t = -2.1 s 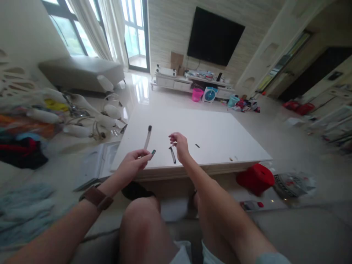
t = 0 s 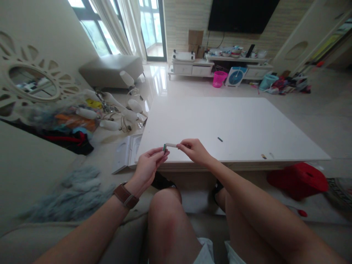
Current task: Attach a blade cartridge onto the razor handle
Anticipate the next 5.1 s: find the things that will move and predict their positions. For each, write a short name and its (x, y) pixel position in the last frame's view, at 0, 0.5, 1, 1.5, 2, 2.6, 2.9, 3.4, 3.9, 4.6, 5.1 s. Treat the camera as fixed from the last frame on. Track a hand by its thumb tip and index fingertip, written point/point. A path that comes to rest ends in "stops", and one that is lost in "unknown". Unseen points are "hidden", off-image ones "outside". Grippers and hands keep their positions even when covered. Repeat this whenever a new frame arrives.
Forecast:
small pale-handled brush: (175, 146) (175, 146) (173, 149) (173, 152) (172, 155) (174, 149) (174, 151) (175, 146) (174, 150) (174, 149) (172, 157)
right hand: (177, 146)/(180, 152) (177, 146)/(180, 153) (175, 150)/(176, 155) (174, 152)/(175, 157) (174, 155)/(175, 160) (176, 148)/(180, 154) (175, 150)/(178, 155) (177, 146)/(182, 154) (176, 150)/(180, 156) (176, 149)/(181, 155) (174, 157)/(176, 162)

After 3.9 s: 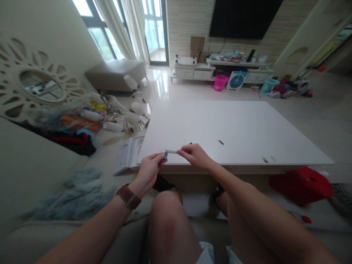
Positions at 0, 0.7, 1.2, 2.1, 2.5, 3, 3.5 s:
right hand: (177, 152)/(181, 158) (178, 150)/(182, 157) (175, 158)/(178, 164) (176, 153)/(181, 160) (178, 151)/(183, 158) (177, 152)/(182, 159) (178, 149)/(183, 157)

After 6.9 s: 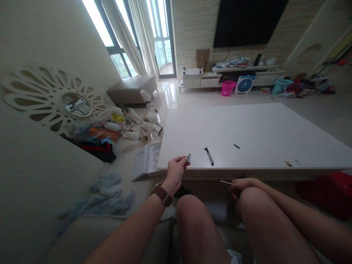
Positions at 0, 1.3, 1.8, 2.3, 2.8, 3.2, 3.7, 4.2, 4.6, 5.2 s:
small pale-handled brush: (228, 183) (195, 153) (198, 151) (195, 157) (199, 150) (197, 154) stops
right hand: (231, 189)/(237, 193) (198, 153)/(199, 158) (198, 152)/(200, 157) (197, 155)/(200, 160) (200, 152)/(202, 157) (198, 154)/(201, 159) stops

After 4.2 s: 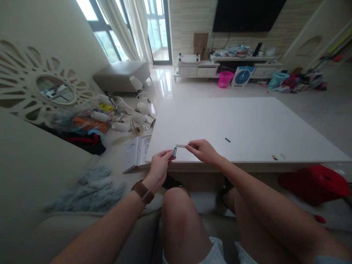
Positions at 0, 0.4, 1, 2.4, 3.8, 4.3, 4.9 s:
small pale-handled brush: (184, 147) (182, 150) (183, 148) (183, 151) (181, 154) (182, 152) (184, 147)
right hand: (185, 147)/(188, 152) (183, 151)/(187, 156) (184, 149)/(188, 154) (184, 150)/(190, 156) (183, 154)/(191, 159) (183, 153)/(190, 159) (185, 148)/(190, 154)

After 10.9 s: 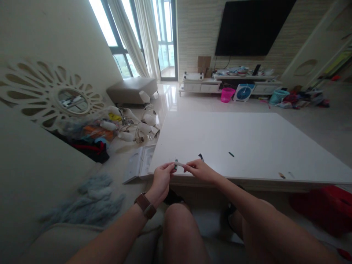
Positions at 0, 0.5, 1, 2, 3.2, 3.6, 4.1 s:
small pale-handled brush: (182, 165) (184, 166) (190, 159) (186, 163) (189, 159) (186, 164) (186, 164)
right hand: (183, 167)/(185, 174) (185, 165)/(185, 173) (191, 159)/(191, 166) (189, 163)/(189, 169) (191, 160)/(191, 166) (188, 165)/(190, 172) (188, 164)/(189, 171)

